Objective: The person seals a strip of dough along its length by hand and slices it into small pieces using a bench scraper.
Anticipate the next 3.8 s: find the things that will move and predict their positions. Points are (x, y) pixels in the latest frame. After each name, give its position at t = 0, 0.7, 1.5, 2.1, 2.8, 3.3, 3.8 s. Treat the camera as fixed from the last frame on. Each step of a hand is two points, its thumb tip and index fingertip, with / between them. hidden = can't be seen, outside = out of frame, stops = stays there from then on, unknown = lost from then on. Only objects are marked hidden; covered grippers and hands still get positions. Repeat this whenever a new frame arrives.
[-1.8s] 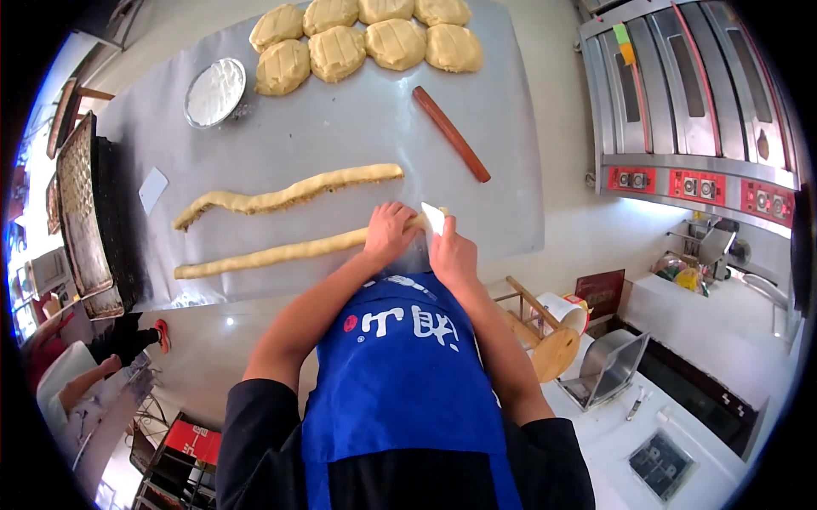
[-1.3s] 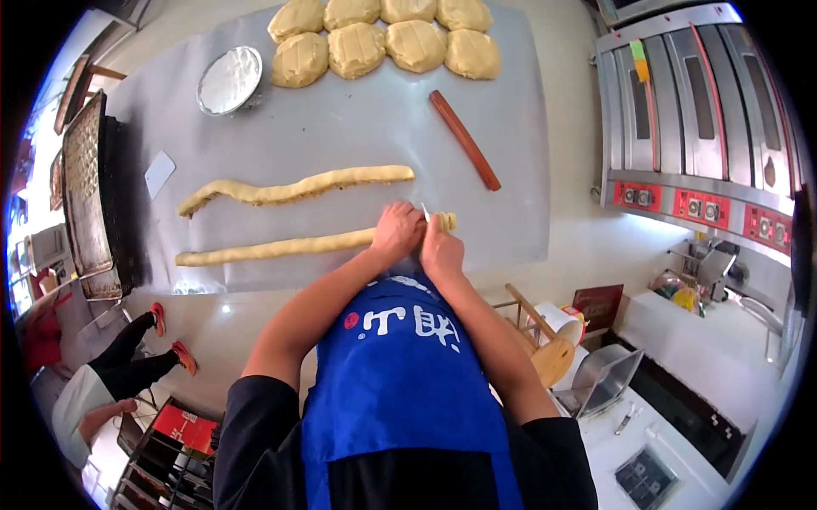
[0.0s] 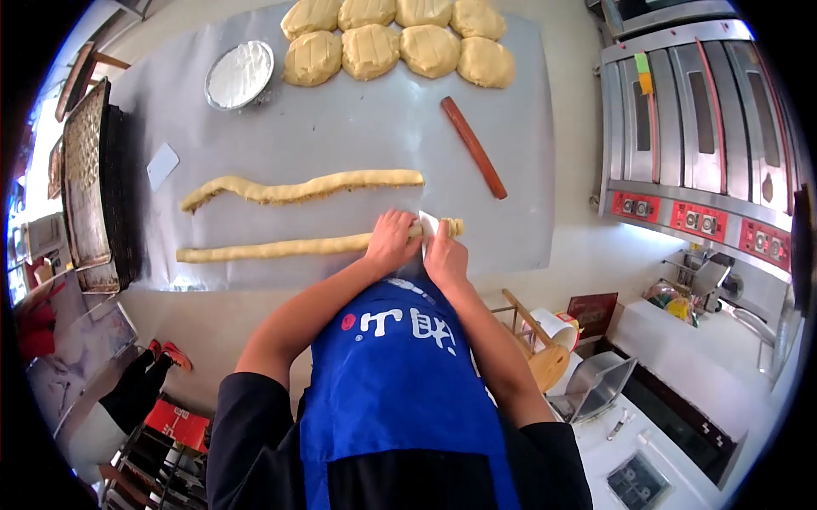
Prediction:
white plastic bench scraper: (429, 226) (420, 229) (408, 224) (434, 236) (472, 230) (501, 250) (416, 260)
long straight dough strip: (319, 246) (318, 246) (302, 247) (290, 248) (309, 248) (316, 244) (292, 246)
left hand: (418, 237)/(416, 226) (406, 242)/(403, 228) (396, 241)/(392, 241) (400, 254)/(395, 233) (380, 251)/(363, 230) (360, 258)/(343, 236) (307, 264)/(294, 239)
right hand: (431, 237)/(439, 227) (423, 242)/(432, 229) (399, 232)/(406, 220) (442, 236)/(469, 226) (484, 229)/(498, 224) (515, 251)/(524, 246) (423, 258)/(442, 250)

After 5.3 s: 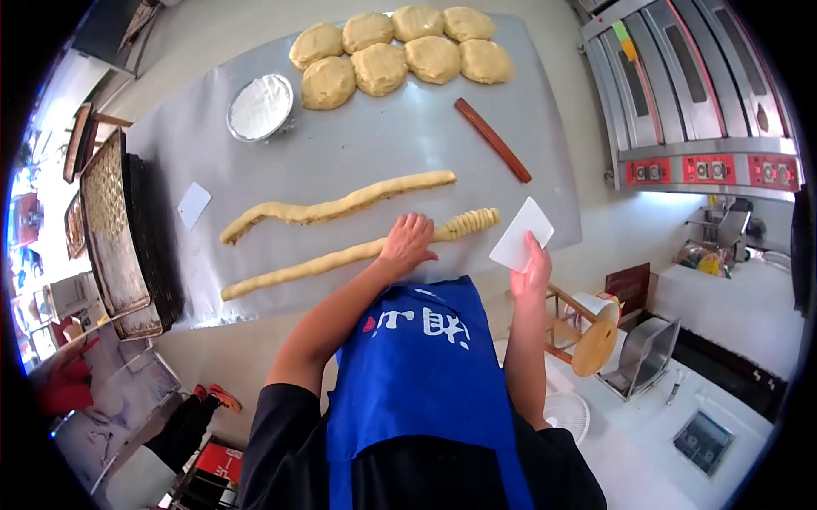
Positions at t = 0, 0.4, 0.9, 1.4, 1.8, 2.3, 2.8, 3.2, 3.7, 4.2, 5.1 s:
white plastic bench scraper: (521, 233) (503, 245) (446, 235) (447, 226) (446, 224) (443, 226) (443, 225) (428, 222) (426, 226) (422, 232) (417, 231)
left hand: (438, 257)/(432, 223) (447, 245)/(442, 225) (436, 235)/(435, 226) (439, 234)/(437, 227) (439, 233)/(436, 223) (434, 236)/(431, 227) (430, 236)/(427, 227) (427, 237)/(425, 228) (422, 237)/(420, 231) (416, 241)/(414, 232) (405, 243)/(401, 233)
right hand: (529, 234)/(529, 222) (509, 248)/(508, 239) (454, 253)/(455, 245) (453, 242)/(456, 243) (448, 238)/(455, 240) (448, 238)/(455, 241) (445, 235)/(451, 237) (430, 236)/(436, 233) (428, 241)/(433, 237) (423, 243)/(431, 241) (418, 241)/(426, 236)

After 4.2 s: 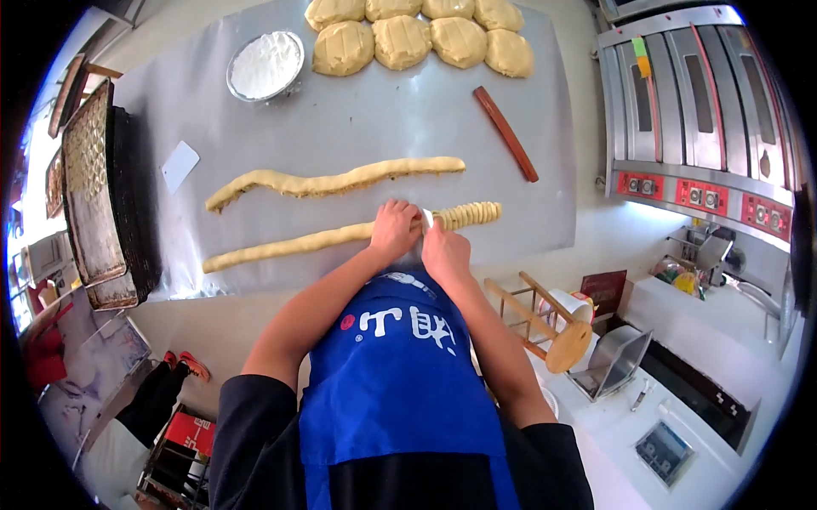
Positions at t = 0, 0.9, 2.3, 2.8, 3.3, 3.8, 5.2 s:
white plastic bench scraper: (426, 219) (422, 219) (399, 219) (392, 219) (388, 222) (419, 220) (524, 229)
long straight dough strip: (352, 232) (346, 233) (340, 235) (337, 236) (334, 237) (333, 237) (390, 237)
left hand: (418, 228)/(417, 218) (406, 228)/(403, 218) (390, 228)/(388, 218) (382, 229)/(380, 219) (377, 228)/(375, 218) (382, 240)/(375, 213) (429, 240)/(424, 206)
right hand: (427, 232)/(434, 230) (423, 229)/(431, 225) (400, 228)/(408, 221) (393, 230)/(400, 222) (391, 226)/(399, 220) (423, 228)/(442, 212) (532, 236)/(528, 221)

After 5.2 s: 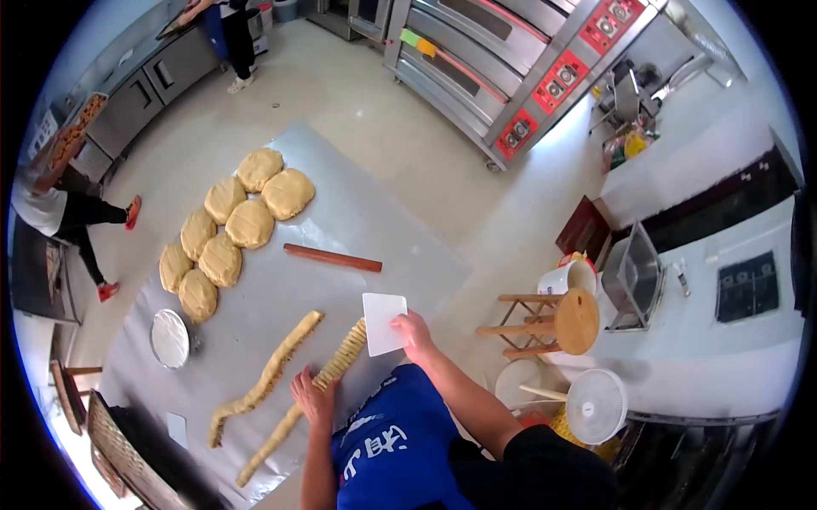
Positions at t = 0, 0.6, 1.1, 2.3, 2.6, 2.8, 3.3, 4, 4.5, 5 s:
white plastic bench scraper: (384, 321) (371, 349) (317, 393) (296, 392) (295, 399) (292, 395) (293, 401) (289, 402) (287, 407) (285, 409)
long straight dough strip: (305, 402) (293, 409) (288, 417) (290, 416) (287, 419) stops
left hand: (337, 382)/(309, 365) (310, 406)/(293, 395) (307, 404)/(296, 393) (302, 400)/(297, 397) (299, 404)/(294, 399) (301, 404)/(295, 399) (297, 408)/(291, 404) (295, 411)/(289, 405) (293, 414)/(288, 409) (289, 419)/(283, 413)
right hand: (393, 321)/(385, 311) (376, 351)/(374, 339) (321, 401)/(324, 394) (304, 402)/(310, 402) (304, 409)/(310, 406) (300, 405)/(307, 403) (301, 409)/(306, 407) (295, 411)/(301, 409) (292, 414)/(299, 411) (291, 418)/(298, 414)

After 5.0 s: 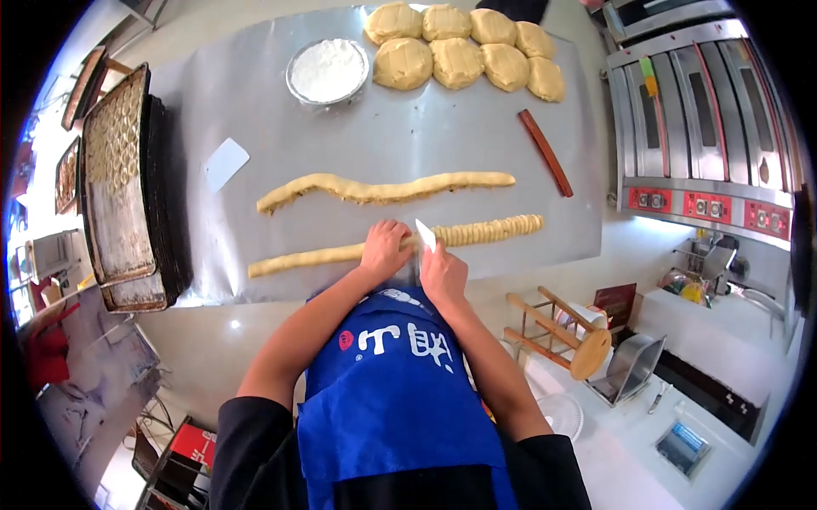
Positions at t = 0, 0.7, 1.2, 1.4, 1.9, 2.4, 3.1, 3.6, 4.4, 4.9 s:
white plastic bench scraper: (425, 235) (454, 251) (475, 257) (479, 258) (476, 262) (471, 258) (462, 257) (456, 252) (482, 250) (481, 253)
left hand: (408, 246)/(407, 236) (411, 262)/(406, 234) (427, 258)/(421, 233) (427, 261)/(420, 234) (409, 256)/(397, 241) (384, 260)/(371, 244) (345, 265)/(329, 251) (361, 275)/(351, 242) (414, 258)/(406, 238) (400, 255)/(392, 239)
right hand: (425, 248)/(433, 249) (458, 250)/(463, 248) (484, 258)/(487, 254) (492, 256)/(493, 252) (490, 261)/(490, 254) (484, 255)/(484, 251) (477, 250)/(476, 245) (470, 247)/(470, 241) (497, 247)/(497, 242) (495, 251)/(494, 246)

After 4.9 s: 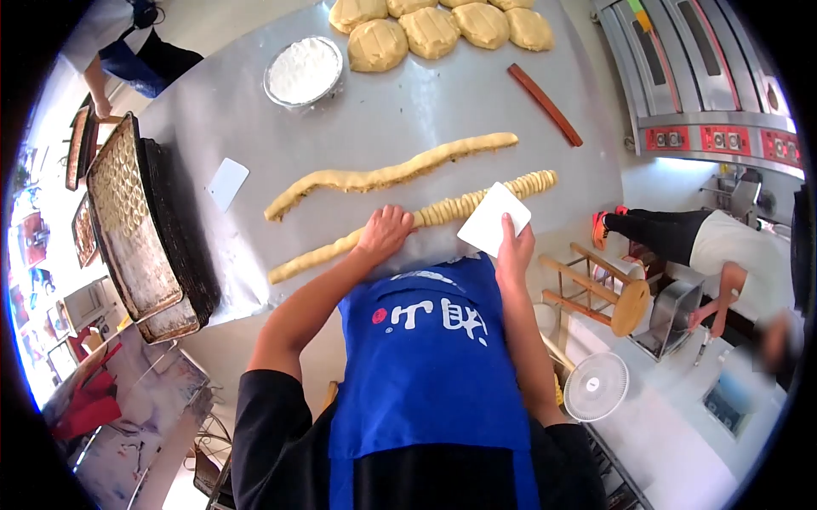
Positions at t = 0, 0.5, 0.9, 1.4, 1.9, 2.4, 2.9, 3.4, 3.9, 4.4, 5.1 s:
white plastic bench scraper: (493, 219) (482, 221) (475, 220) (463, 215) (446, 211) (451, 225) (456, 224) (422, 219) (424, 218) (429, 213) (419, 211)
long straight dough strip: (414, 219) (411, 220) (408, 221) (403, 223) (394, 225) (401, 223) (408, 221) (409, 221) (409, 221) (408, 221) (402, 222)
left hand: (413, 235)/(402, 220) (389, 241)/(375, 229) (370, 246)/(352, 238) (338, 263)/(318, 252) (328, 269)/(305, 248) (415, 233)/(410, 211) (423, 235)/(419, 212) (415, 227)/(411, 218) (412, 226)/(412, 217) (413, 223)/(409, 215) (409, 224)/(402, 214)
right hand: (506, 215)/(506, 210) (495, 216)/(495, 210) (488, 214)/(490, 206) (477, 207)/(478, 200) (458, 202)/(460, 196) (456, 220)/(462, 219) (465, 220)/(468, 220) (428, 233)/(433, 235) (424, 235)/(433, 238) (434, 230)/(441, 231) (424, 225)/(430, 222)

